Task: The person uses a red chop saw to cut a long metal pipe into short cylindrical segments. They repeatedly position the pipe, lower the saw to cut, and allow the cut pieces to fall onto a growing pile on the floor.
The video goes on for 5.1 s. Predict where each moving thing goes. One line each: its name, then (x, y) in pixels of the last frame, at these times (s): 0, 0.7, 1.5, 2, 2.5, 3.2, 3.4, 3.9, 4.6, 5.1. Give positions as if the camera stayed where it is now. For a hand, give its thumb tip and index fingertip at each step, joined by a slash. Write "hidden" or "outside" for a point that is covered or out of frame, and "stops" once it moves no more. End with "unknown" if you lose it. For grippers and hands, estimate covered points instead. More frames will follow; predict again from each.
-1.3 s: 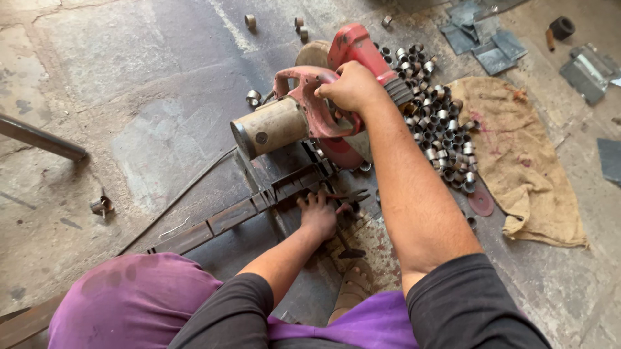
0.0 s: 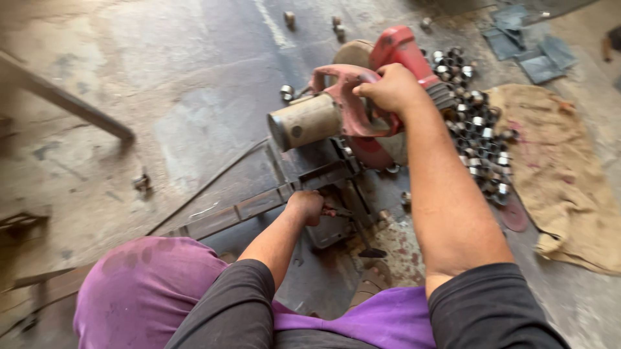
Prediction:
long metal pipe: (66, 99) (66, 99) outside outside outside hidden hidden (317, 225) (250, 241) (247, 232)
red-handled pliers: (335, 211) (319, 223) (309, 221) stops
red chop saw: (361, 107) (361, 106) (392, 122) (394, 109) (389, 104) (350, 103) (338, 93) (383, 93) (368, 94) (366, 96)
left hand: (314, 217)/(322, 215) (314, 224)/(309, 219) (78, 83)/(56, 85) (41, 48)/outside (39, 49)/outside (52, 69)/outside (71, 106)/(13, 70) (134, 210)/(132, 183) (207, 206)/(212, 198) (233, 222)/(237, 202)
right hand: (357, 93)/(367, 91) (368, 92)/(381, 93) (405, 100)/(406, 102) (409, 103)/(414, 99) (408, 103)/(416, 104) (355, 88)/(362, 88) (341, 60)/(344, 79) (387, 30)/(370, 63) (359, 62)/(363, 51) (354, 70)/(364, 51)

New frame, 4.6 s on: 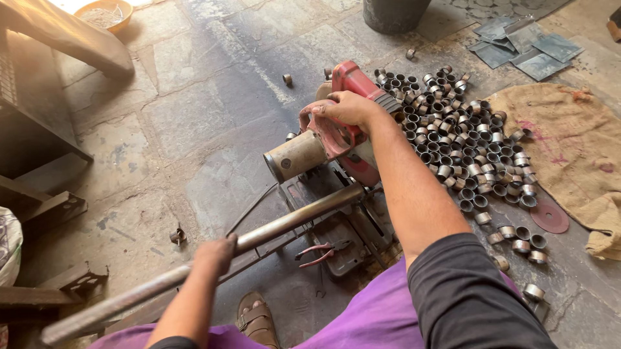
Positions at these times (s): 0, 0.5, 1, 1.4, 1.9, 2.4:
long metal pipe: (215, 256) (235, 262) (226, 269) (226, 268) (223, 264) (222, 264)
red chop saw: (335, 134) (333, 136) (327, 143) (325, 143) (328, 147) (331, 153)
left hand: (224, 250)/(229, 243) (250, 263)/(252, 245) (266, 257)/(257, 245) (270, 254)/(260, 242) stops
right hand: (316, 112)/(325, 102) (314, 118)/(326, 101) (320, 129)/(329, 116) (320, 135)/(327, 122) (331, 143)/(339, 133) (335, 153)/(342, 144)

